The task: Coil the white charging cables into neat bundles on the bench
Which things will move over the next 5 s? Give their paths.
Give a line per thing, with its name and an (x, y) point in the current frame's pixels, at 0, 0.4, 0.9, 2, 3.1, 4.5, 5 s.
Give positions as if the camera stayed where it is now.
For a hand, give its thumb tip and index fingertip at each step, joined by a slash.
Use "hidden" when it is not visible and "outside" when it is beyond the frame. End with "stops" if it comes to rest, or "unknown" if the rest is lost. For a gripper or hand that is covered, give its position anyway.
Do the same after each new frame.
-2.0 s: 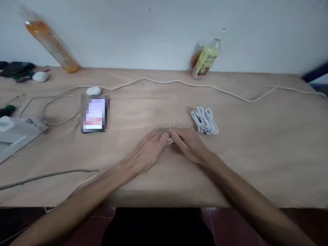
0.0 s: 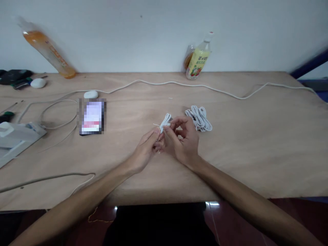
coiled white charging cable: (163, 126) (162, 128) (161, 128) (160, 129) (157, 129) (158, 132) (158, 136)
left hand: (165, 126)/(159, 142) (164, 124)/(156, 144) (161, 122)/(150, 147) (161, 125)/(160, 132) (162, 127)/(162, 131) (162, 128)/(164, 133) (164, 131)/(163, 135)
right hand: (165, 126)/(168, 126) (161, 128)/(172, 119) (159, 132)/(156, 126) (161, 129)/(162, 135) (162, 131)/(161, 131) (165, 133)/(156, 137) (166, 141)/(158, 144)

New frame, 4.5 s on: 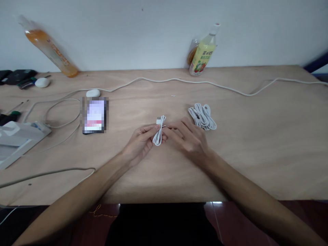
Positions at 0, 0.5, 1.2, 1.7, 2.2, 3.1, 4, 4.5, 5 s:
coiled white charging cable: (160, 131) (160, 134) (161, 129) (162, 124) (165, 125) (163, 123) (161, 122) (163, 124) (165, 124)
white twist tie: (163, 126) (163, 130) (163, 126) (165, 127) (169, 121) (167, 126) stops
left hand: (164, 126)/(166, 131) (166, 129)/(165, 133) (165, 125)/(166, 129) (164, 128)/(163, 122) (161, 128)/(164, 122) (166, 130)/(167, 121) (165, 128)/(164, 120) (167, 131)/(167, 124) (164, 130)/(165, 123)
right hand: (167, 131)/(158, 135) (168, 139)/(159, 142) (166, 126)/(164, 129) (163, 125)/(165, 128) (168, 121)/(168, 125) (166, 125)/(167, 127) (165, 125)/(164, 125) (166, 126)/(168, 132) (164, 126)/(170, 132)

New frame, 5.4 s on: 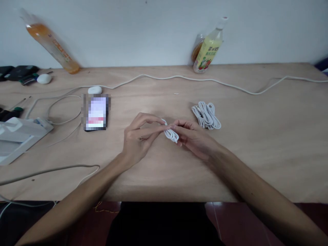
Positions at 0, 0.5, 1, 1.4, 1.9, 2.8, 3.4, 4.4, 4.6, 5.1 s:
coiled white charging cable: (170, 133) (166, 128) (163, 128) (163, 126) (163, 127) (163, 125) (165, 125) (163, 121) (164, 127) (168, 127)
left hand: (163, 128)/(173, 127) (164, 120)/(164, 122) (167, 124)/(169, 127) (168, 126)/(167, 124) (167, 125)/(167, 123) (166, 126)/(164, 120) (167, 127)/(164, 120) (165, 123)/(164, 118) (167, 125)/(170, 118) (173, 133)/(170, 125)
right hand: (168, 126)/(170, 132) (171, 124)/(170, 130) (169, 126)/(166, 131) (168, 127)/(166, 129) (168, 126)/(166, 130) (168, 126)/(167, 129) (168, 126)/(166, 128) (167, 127)/(167, 120) (173, 119)/(173, 112) (170, 118)/(176, 127)

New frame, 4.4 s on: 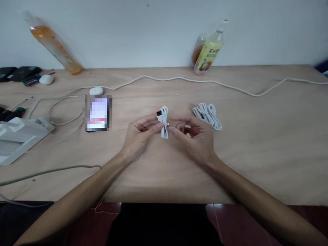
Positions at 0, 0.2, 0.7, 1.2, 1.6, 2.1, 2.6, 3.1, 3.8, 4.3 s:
coiled white charging cable: (164, 122) (165, 128) (169, 128) (169, 129) (169, 130) (169, 130) (169, 130) (168, 130) (167, 131) (167, 127)
left hand: (166, 124)/(165, 119) (168, 126)/(170, 119) (173, 134)/(171, 126) (169, 134)/(174, 125) (168, 134)/(173, 126) (168, 134)/(169, 127) (168, 134)/(171, 127) (170, 135)/(173, 127) (170, 136)/(172, 127) (170, 131)/(167, 126)
right hand: (168, 128)/(168, 121) (174, 120)/(174, 113) (171, 119)/(177, 128) (171, 119)/(177, 133) (171, 120)/(178, 134) (170, 120)/(178, 134) (170, 120)/(179, 134) (171, 120)/(178, 134) (171, 121)/(178, 134) (178, 114)/(177, 131)

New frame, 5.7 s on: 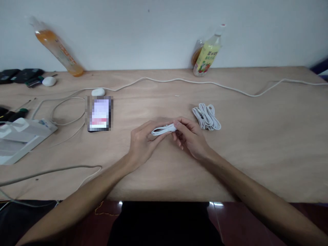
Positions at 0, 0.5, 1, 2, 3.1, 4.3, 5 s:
coiled white charging cable: (166, 129) (166, 129) (168, 127) (173, 121) (177, 130) (171, 129) (172, 125)
left hand: (170, 132)/(173, 125) (170, 131)/(174, 125) (173, 134)/(173, 123) (170, 128)/(170, 121) (176, 132)/(177, 139) (178, 138)/(179, 142) (178, 139)/(177, 134)
right hand: (171, 120)/(171, 130) (171, 122)/(171, 130) (176, 120)/(175, 122) (180, 119)/(177, 111) (177, 122)/(175, 119) (172, 119)/(170, 132) (169, 123)/(172, 127)

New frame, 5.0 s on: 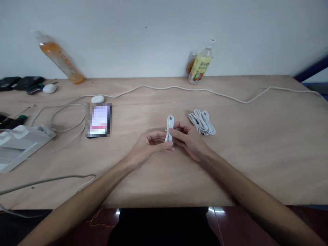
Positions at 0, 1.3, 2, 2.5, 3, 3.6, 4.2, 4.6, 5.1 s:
coiled white charging cable: (170, 131) (172, 133) (170, 134) (210, 111) (203, 117) hidden hidden hidden hidden
bunch of bundled white cables: (202, 122) (202, 122) (202, 122) (202, 122) (202, 122) (193, 122) (160, 130) (160, 129) (163, 128)
left hand: (175, 145)/(174, 139) (174, 143)/(180, 144) (174, 143)/(176, 144) (171, 137)/(172, 138) (172, 138)/(172, 138) (170, 138)/(170, 139) (153, 128)/(155, 125) (152, 130)/(156, 126) (161, 132)/(159, 123)
right hand: (167, 129)/(169, 132) (172, 124)/(164, 128) (166, 131)/(167, 132) (204, 109)/(206, 109) (199, 114)/(201, 114) (188, 123)/(196, 118) (159, 122)/(165, 123) (162, 125)/(166, 123) (164, 127)/(164, 123)

